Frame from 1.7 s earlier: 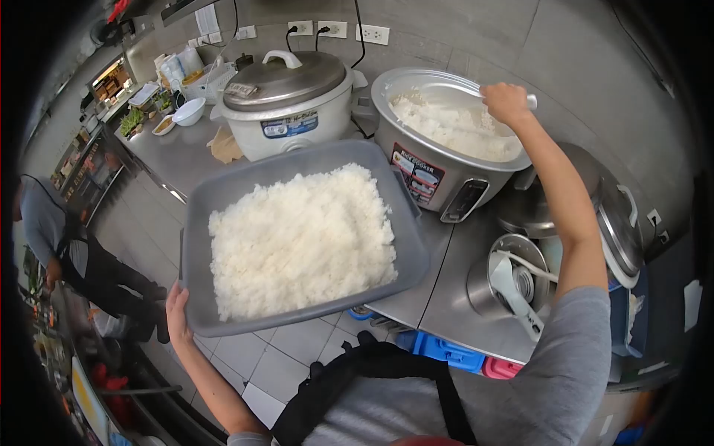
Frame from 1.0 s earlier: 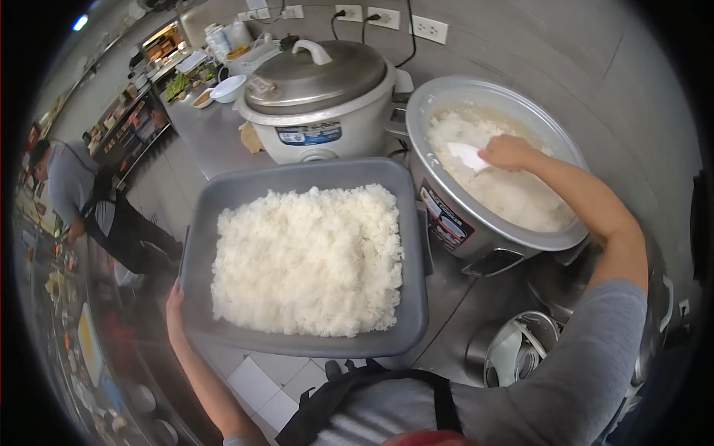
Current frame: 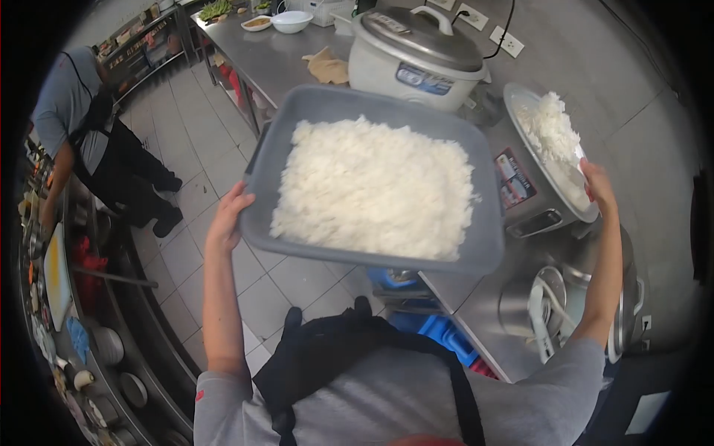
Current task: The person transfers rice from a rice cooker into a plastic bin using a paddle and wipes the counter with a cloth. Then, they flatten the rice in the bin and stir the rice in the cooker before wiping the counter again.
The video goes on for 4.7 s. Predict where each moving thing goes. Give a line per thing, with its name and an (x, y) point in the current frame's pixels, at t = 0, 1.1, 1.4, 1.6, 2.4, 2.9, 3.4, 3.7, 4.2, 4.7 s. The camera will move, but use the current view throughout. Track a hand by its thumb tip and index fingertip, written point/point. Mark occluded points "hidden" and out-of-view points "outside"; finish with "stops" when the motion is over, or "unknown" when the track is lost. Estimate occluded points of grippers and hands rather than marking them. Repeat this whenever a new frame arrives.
gray plastic bin of rice: (371, 184) (339, 177) (340, 175) (332, 174) (340, 174) (341, 175) (338, 173) (335, 173) (324, 179) (353, 178)
white slotted rice paddle: (571, 151) (370, 185) (330, 190) (351, 138) (455, 174) (357, 197) (406, 124) (384, 127) (455, 177) (523, 159)
left hand: (252, 196)/(252, 181) (261, 194)/(253, 171) (266, 193)/(257, 171) (260, 193)/(250, 170) (262, 192)/(254, 169) (262, 194)/(254, 171) (263, 190)/(252, 169) (260, 192)/(252, 170) (263, 192)/(250, 170) (269, 193)/(261, 169)
right hand: (580, 158)/(578, 175) (398, 194)/(399, 191) (352, 205)/(361, 201) (365, 153)/(373, 148) (467, 184)/(477, 184) (377, 212)/(392, 211) (418, 138)/(428, 135) (409, 127)/(416, 128) (473, 197)/(484, 198) (543, 178)/(550, 173)

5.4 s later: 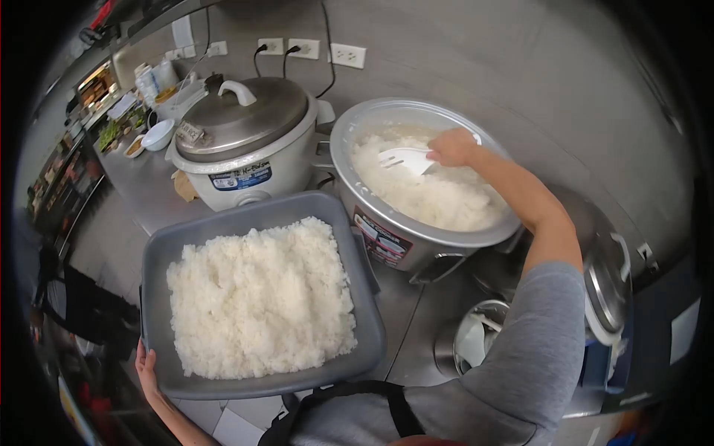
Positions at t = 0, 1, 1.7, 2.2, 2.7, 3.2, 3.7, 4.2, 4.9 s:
gray plastic bin of rice: (261, 297) (245, 306) (242, 312) (241, 317) (246, 309) (249, 306) (221, 320) (205, 331) (207, 329)
white slotted rice paddle: (419, 159) (440, 174) (341, 194) (407, 137) (404, 161) (417, 168) (336, 213) (279, 276) (269, 286)
right hand: (432, 155)/(442, 152) (456, 173)/(465, 187) (374, 202)/(383, 193) (415, 134)/(418, 132) (407, 155)/(429, 168) (429, 166)/(439, 179) (360, 224)/(372, 213) (299, 291)/(302, 285) (289, 302)/(296, 292)

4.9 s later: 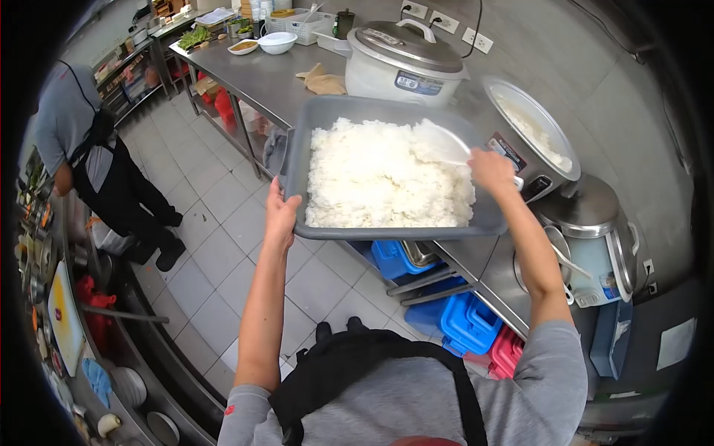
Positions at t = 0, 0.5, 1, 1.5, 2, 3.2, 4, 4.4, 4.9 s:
gray plastic bin of rice: (393, 169) (383, 171) (385, 170) (401, 178) (403, 180) (397, 177) (358, 185) (386, 172) (381, 168)
white slotted rice paddle: (457, 149) (432, 133) (442, 184) (468, 148) (562, 121) (533, 135) (479, 126) (437, 173) (416, 135)
left hand: (299, 198)/(282, 175) (299, 195)/(278, 174) (300, 196)/(281, 175) (302, 197)/(284, 175) (296, 199)/(281, 174) (290, 186)/(275, 176) (292, 202)/(293, 201) stops
right hand: (473, 162)/(477, 158) (448, 146)/(453, 143) (459, 198)/(465, 193) (485, 153)/(486, 150) (575, 127)/(572, 124) (539, 133)/(542, 143) (500, 140)/(499, 124) (452, 180)/(460, 178) (431, 144)/(437, 142)

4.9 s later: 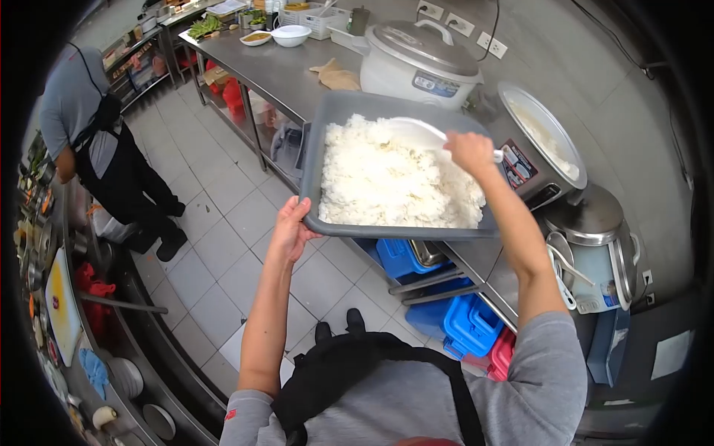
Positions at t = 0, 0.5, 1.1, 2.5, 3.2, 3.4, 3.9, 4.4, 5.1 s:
gray plastic bin of rice: (402, 167) (404, 169) (418, 179) (403, 180) (418, 172) (417, 174) (417, 174) (415, 174) (419, 182)
white slotted rice paddle: (434, 136) (424, 136) (481, 179) (554, 152) (513, 128) (511, 132) (473, 140) (447, 171) (578, 132)
left hand: (308, 198)/(314, 198) (304, 200)/(311, 202) (309, 196)/(302, 185) (302, 185)/(291, 182) (314, 194)/(311, 184) (314, 197)/(310, 185) (315, 197)/(311, 184) (314, 197)/(309, 184) (308, 197)/(295, 176)
right hand: (448, 145)/(454, 144) (441, 144)/(445, 142) (502, 188)/(508, 186) (558, 152)/(562, 161) (526, 136)/(529, 134) (524, 145)/(528, 141) (490, 160)/(492, 155) (462, 178)/(464, 171) (588, 143)/(586, 140)

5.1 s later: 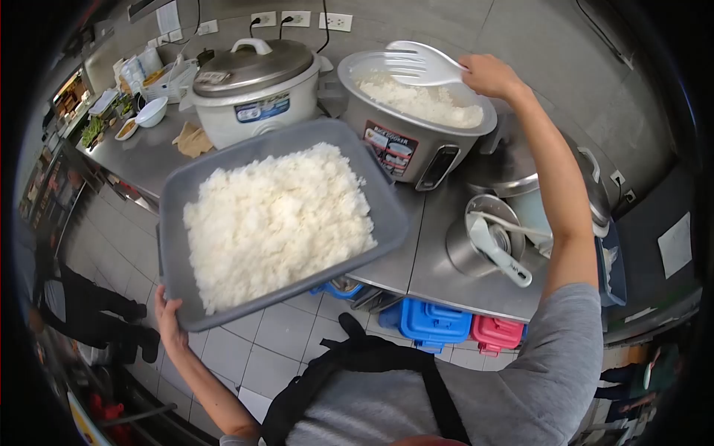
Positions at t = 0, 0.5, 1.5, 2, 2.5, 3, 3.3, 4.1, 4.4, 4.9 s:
gray plastic bin of rice: (279, 225) (278, 223) (280, 224) (270, 224) (281, 224) (279, 227) (278, 227) (274, 226) (271, 226) (236, 230)
white slotted rice paddle: (444, 69) (456, 99) (452, 114) (381, 107) (472, 78) (472, 106) (461, 121) (463, 85) (330, 119) (293, 205)
right hand: (464, 75)/(461, 72) (465, 95)/(469, 96) (453, 105)/(461, 114) (394, 104)/(404, 99) (484, 74)/(492, 71) (479, 102)/(484, 96) (469, 121)/(479, 122) (474, 81)/(476, 88) (362, 113)/(362, 111) (320, 223)/(318, 217)

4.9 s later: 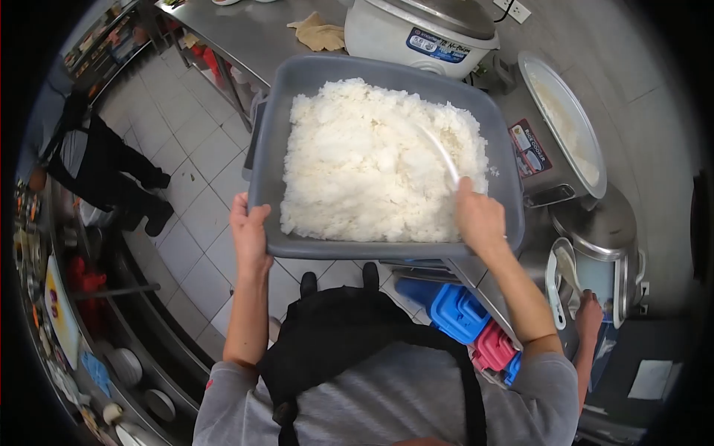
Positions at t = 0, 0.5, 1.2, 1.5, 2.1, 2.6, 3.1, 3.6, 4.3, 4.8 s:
gray plastic bin of rice: (384, 159) (372, 163) (379, 167) (391, 172) (368, 158) (344, 153) (346, 152) (356, 153) (346, 154) (343, 153)
white slotted rice paddle: (447, 165) (448, 130) (484, 136) (497, 136) (474, 134) (363, 130) (428, 120) (486, 91) (457, 134) (455, 193)
left hand: (265, 206)/(260, 196) (268, 207)/(263, 195) (268, 205)/(265, 184) (269, 196)/(267, 176) (249, 155)/(251, 148) (263, 137)/(275, 142) stops
right hand: (467, 198)/(467, 191) (467, 155)/(472, 149) (509, 171)/(508, 163) (523, 168)/(528, 160) (487, 177)/(493, 170) (386, 159)/(395, 154) (441, 152)/(451, 152) (504, 106)/(505, 106) (469, 154)/(472, 152) (462, 213)/(476, 213)

